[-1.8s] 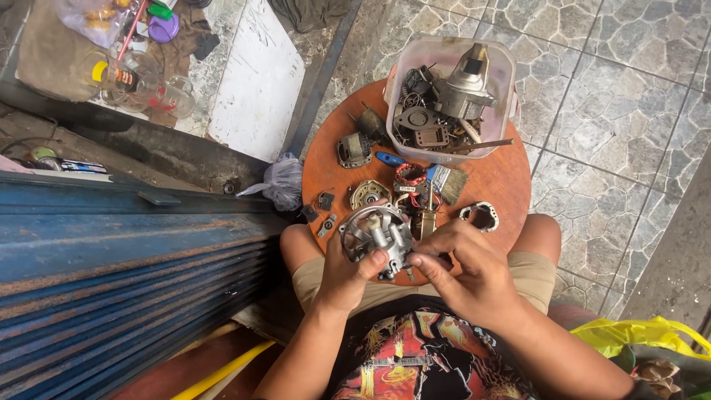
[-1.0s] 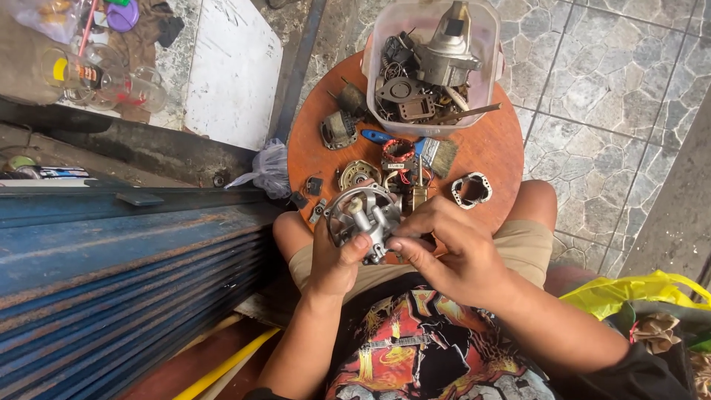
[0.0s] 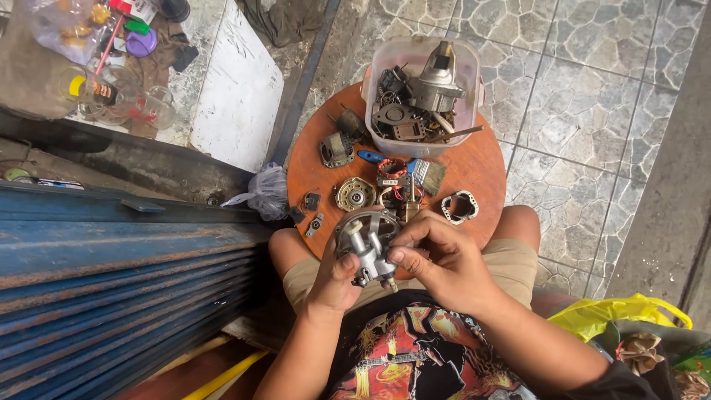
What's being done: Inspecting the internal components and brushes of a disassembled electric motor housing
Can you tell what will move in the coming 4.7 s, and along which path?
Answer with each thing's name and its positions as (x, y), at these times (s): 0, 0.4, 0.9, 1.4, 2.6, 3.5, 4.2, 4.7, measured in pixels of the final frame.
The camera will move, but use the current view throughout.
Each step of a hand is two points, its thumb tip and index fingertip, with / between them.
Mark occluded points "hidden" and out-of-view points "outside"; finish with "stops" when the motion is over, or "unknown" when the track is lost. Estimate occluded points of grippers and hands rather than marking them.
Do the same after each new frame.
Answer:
silver metal motor housing with gearbox: (369, 244) (369, 238) (368, 224) (356, 222) (363, 208) (368, 209) (366, 219) (371, 222)
small dark piece of sandpaper: (416, 251) (436, 239) (416, 224) hidden hidden hidden hidden (423, 229)
left hand: (352, 255)/(375, 205) (348, 238)/(366, 204) (344, 221)/(358, 182) (324, 201)/(352, 185) (377, 243)/(321, 202) (396, 244)/(329, 208) (397, 258)/(326, 218) (405, 262)/(335, 222)
right hand: (390, 250)/(395, 248) (425, 230)/(427, 222) (412, 222)/(405, 209) (389, 237)/(381, 210) (403, 217)/(399, 209) (407, 216)/(398, 208) (404, 227)/(394, 223) (407, 224)/(404, 218)

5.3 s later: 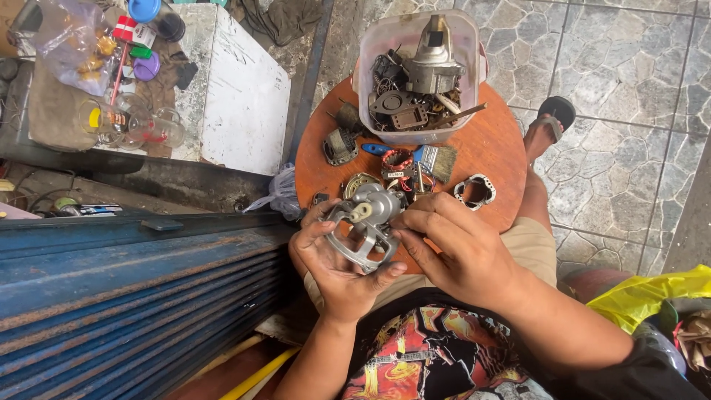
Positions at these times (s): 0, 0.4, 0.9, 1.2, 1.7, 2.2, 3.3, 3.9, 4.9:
small dark piece of sandpaper: hidden hidden hidden hidden (422, 196) (394, 206) (404, 239) (389, 224) hidden
left hand: (401, 265)/(325, 226) (400, 262)/(327, 224) (393, 261)/(322, 223) (393, 261)/(323, 222) (334, 229)/(334, 187) (321, 215)/(355, 184) (314, 227)/(343, 192) (307, 198)/(351, 190) (347, 222)/(352, 188)
right hand: (396, 227)/(393, 226) (394, 226)/(391, 226) (388, 226)/(386, 225) (387, 224)/(384, 224) (415, 197)/(416, 192) (394, 210)/(393, 202) (381, 235)/(379, 231) (379, 231)/(369, 213) (372, 239)/(371, 218)

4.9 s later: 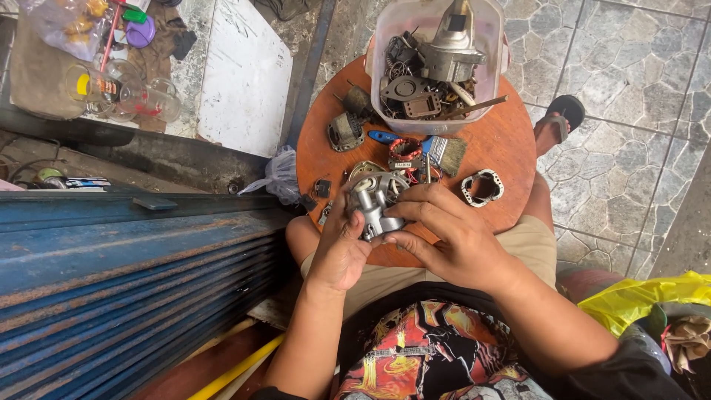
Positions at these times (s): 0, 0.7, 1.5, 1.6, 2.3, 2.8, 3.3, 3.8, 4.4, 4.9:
silver metal motor housing with gearbox: (374, 204) (363, 201) (372, 214) (371, 214) (369, 217) (373, 221) (372, 220) (377, 224) (373, 225) (368, 223)
small dark piece of sandpaper: hidden (427, 204) hidden hidden (414, 203) (414, 216) (408, 211) (412, 213) (408, 213) (408, 222)
left hand: (358, 214)/(362, 177) (337, 209)/(359, 185) (365, 225)/(354, 173) (367, 229)/(349, 171) (368, 222)/(342, 184) (381, 227)/(352, 190) (373, 226)/(351, 192) (381, 227)/(361, 193) (375, 228)/(354, 191) (369, 231)/(348, 192)
right hand: (385, 233)/(386, 212) (416, 213)/(420, 191) (406, 216)/(397, 208) (409, 215)/(397, 203) (410, 212)/(410, 190) (398, 215)/(403, 207) (392, 211)/(397, 207) (394, 210)/(398, 205) (389, 211)/(393, 208) (388, 219)/(392, 215)

